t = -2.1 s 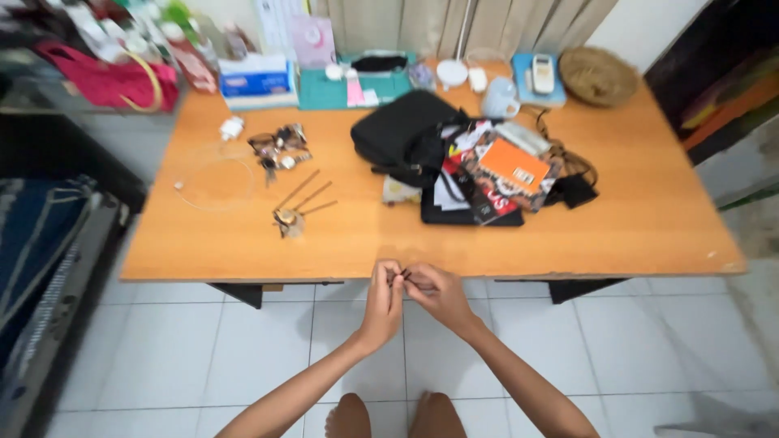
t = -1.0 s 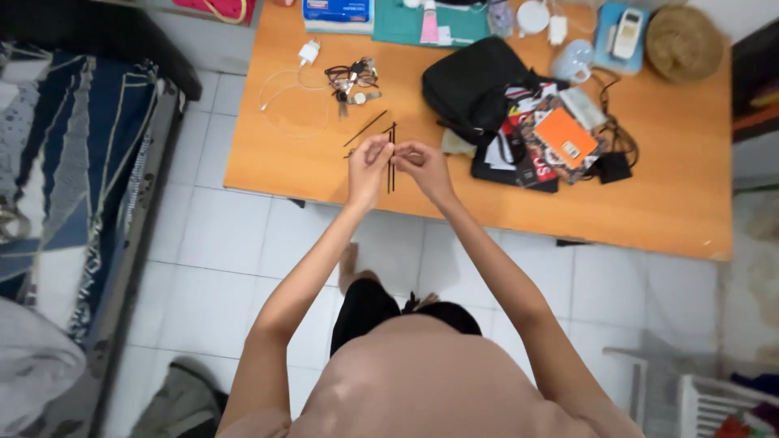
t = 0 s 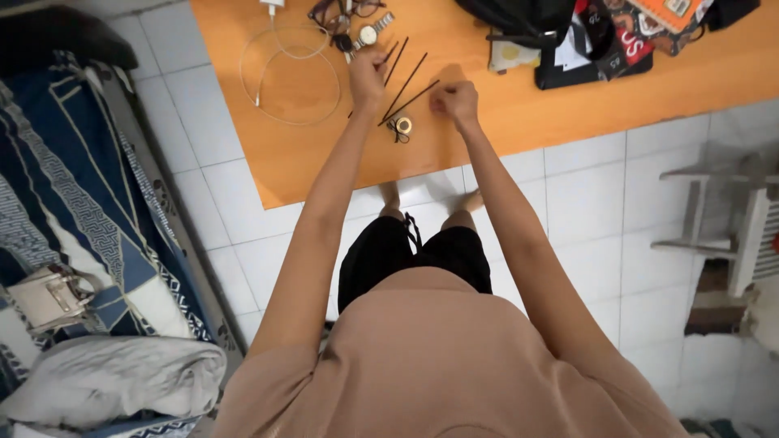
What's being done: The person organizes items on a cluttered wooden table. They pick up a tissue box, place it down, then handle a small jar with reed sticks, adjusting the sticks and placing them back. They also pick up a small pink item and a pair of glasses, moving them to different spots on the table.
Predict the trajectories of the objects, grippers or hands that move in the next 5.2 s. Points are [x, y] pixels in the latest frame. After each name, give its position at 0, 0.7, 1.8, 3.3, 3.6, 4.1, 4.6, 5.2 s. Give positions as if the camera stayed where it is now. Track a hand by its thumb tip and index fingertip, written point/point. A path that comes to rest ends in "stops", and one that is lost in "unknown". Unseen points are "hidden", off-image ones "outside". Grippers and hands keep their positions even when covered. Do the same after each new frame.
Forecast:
bunch of black reed sticks: [372, 79] [399, 80] [393, 52] [396, 73] [407, 93] [416, 76] [450, 60] [425, 80]
left hand: [383, 67]/[387, 58] [397, 71]/[397, 69] [383, 35]/[401, 48] [323, 58]/[348, 73] [322, 76]/[355, 95] [326, 73]/[351, 92] [312, 79]/[357, 7] [323, 70]/[372, 10]
right hand: [435, 96]/[437, 103] [421, 69]/[417, 65] [398, 70]/[396, 55] [453, 32]/[425, 45] [495, 44]/[453, 57] [449, 64]/[446, 58] [483, 48]/[483, 40] [469, 58]/[476, 52]

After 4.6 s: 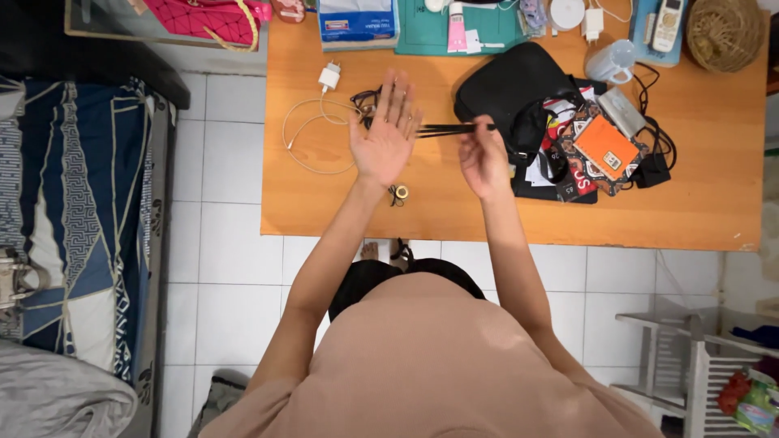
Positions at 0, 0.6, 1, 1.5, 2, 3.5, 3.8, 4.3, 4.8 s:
bunch of black reed sticks: [446, 129] [425, 142] [435, 136] [421, 146] [436, 139] [397, 175] stops
left hand: [350, 105]/[392, 73] [357, 107]/[400, 82] [356, 108]/[399, 84] [362, 108]/[405, 89] [397, 142]/[412, 140] [404, 180]/[397, 180] [405, 182]/[401, 177] [398, 181]/[404, 174] [396, 187]/[399, 174]
right hand: [469, 126]/[470, 122] [459, 134]/[464, 132] [456, 131]/[456, 129] [443, 136]/[446, 137] [454, 133]/[462, 137] [397, 184]/[396, 173] [396, 183]/[397, 175] [398, 182]/[400, 176] [399, 184]/[397, 182]

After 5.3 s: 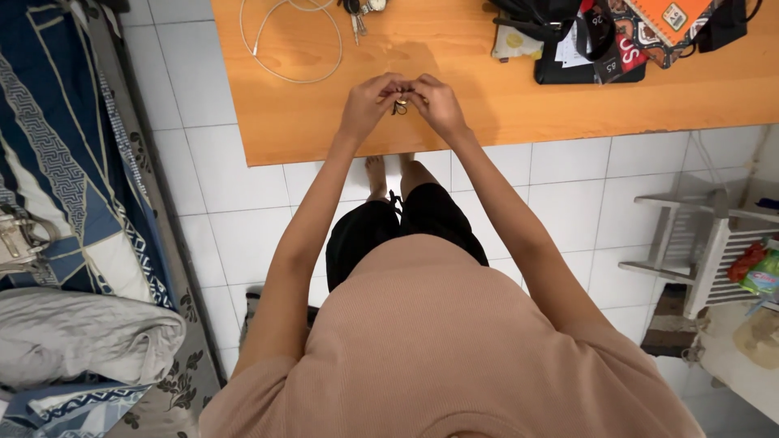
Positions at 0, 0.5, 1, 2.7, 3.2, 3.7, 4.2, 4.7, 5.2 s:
bunch of black reed sticks: [404, 90] [407, 90] [399, 91] hidden hidden [432, 95] [433, 113] [437, 124] [436, 111]
small glass diffuser bottle with gold neck: [400, 105] [400, 105] [396, 97] [413, 61] [420, 75] [416, 110] [413, 125] [401, 114] [397, 105]
left hand: [400, 96]/[403, 84] [400, 97]/[408, 85] [388, 106]/[388, 82] [416, 87]/[417, 26] [414, 101]/[416, 34] [415, 145]/[424, 84] [410, 167]/[417, 108] [394, 151]/[404, 103] [397, 136]/[404, 90]

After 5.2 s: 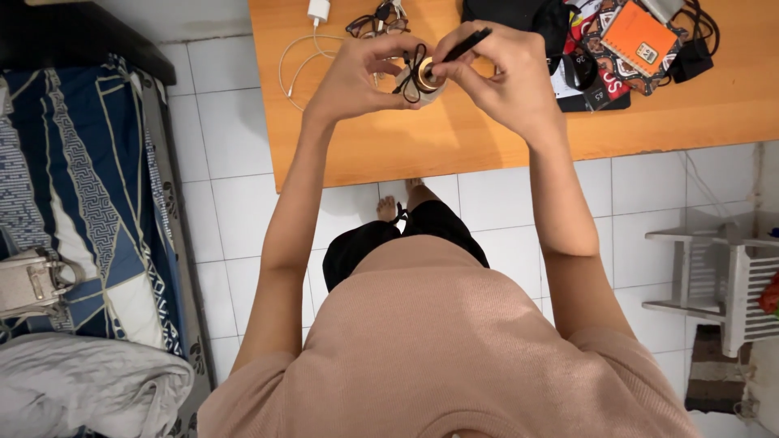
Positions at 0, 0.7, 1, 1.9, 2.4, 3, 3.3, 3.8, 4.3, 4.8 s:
bunch of black reed sticks: [459, 50] [449, 67] [452, 45] [458, 25] [432, 101] [414, 104] [407, 106] [412, 102] [414, 88] [409, 93]
small glass diffuser bottle with gold neck: [421, 78] [421, 88] [425, 80] [421, 62] [410, 88] stops
left hand: [422, 101]/[428, 56] [414, 107]/[431, 65] [417, 101]/[433, 59] [426, 81]/[418, 48] [413, 102]/[407, 77] [411, 113]/[406, 88] [405, 118]/[401, 85] [406, 109]/[409, 84] [404, 98]/[411, 84] [402, 98]/[407, 76]
right hand: [432, 58]/[441, 67] [432, 73]/[432, 78] [436, 57]/[438, 57] [464, 10]/[466, 3] [429, 93]/[423, 94] [413, 104]/[410, 100] [409, 105]/[405, 100] [418, 109]/[422, 95] [410, 94]/[411, 76] [411, 100]/[412, 74]

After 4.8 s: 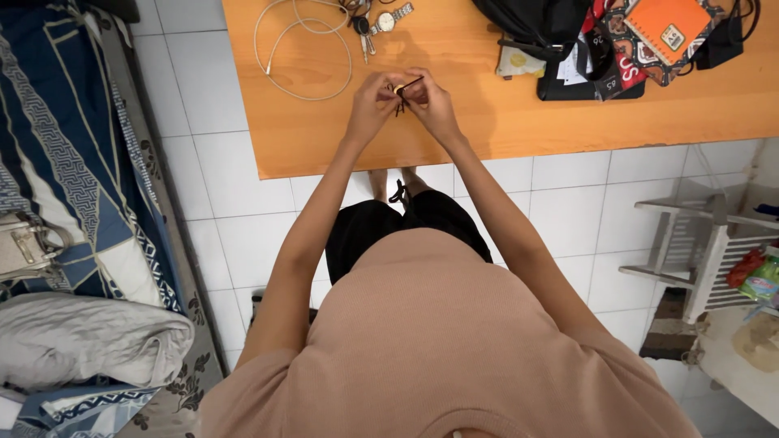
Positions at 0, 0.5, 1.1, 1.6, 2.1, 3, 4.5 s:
left hand: [395, 100]/[401, 79] [396, 99]/[406, 76] [398, 97]/[410, 86] [385, 95]/[401, 87] [448, 44]/[441, 22] outside outside
right hand: [406, 100]/[407, 73] [413, 94]/[404, 86] [432, 99]/[412, 84] [420, 100]/[410, 87] [443, 83]/[426, 47] outside outside

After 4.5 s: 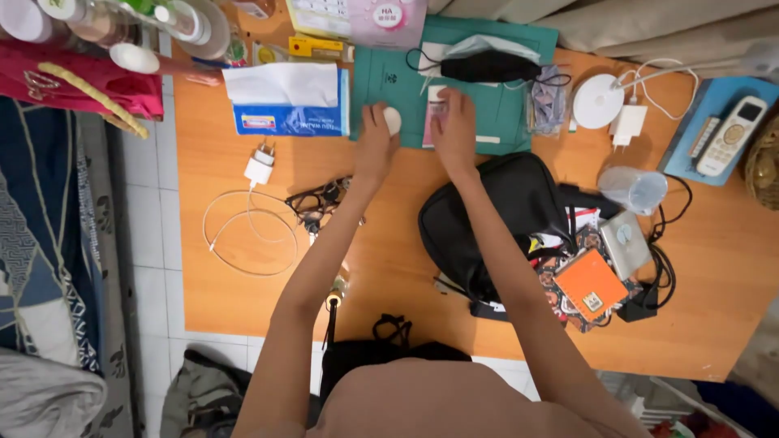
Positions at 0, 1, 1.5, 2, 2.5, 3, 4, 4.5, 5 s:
pink tube with white cap: [436, 119] [418, 221] [315, 413] outside outside outside outside outside outside
left hand: [394, 137]/[383, 108] [421, 239]/[417, 195] [301, 411]/[318, 383] outside outside outside outside outside outside
right hand: [434, 117]/[440, 93] [434, 209]/[431, 207] [324, 410]/[303, 353] outside outside outside outside outside outside

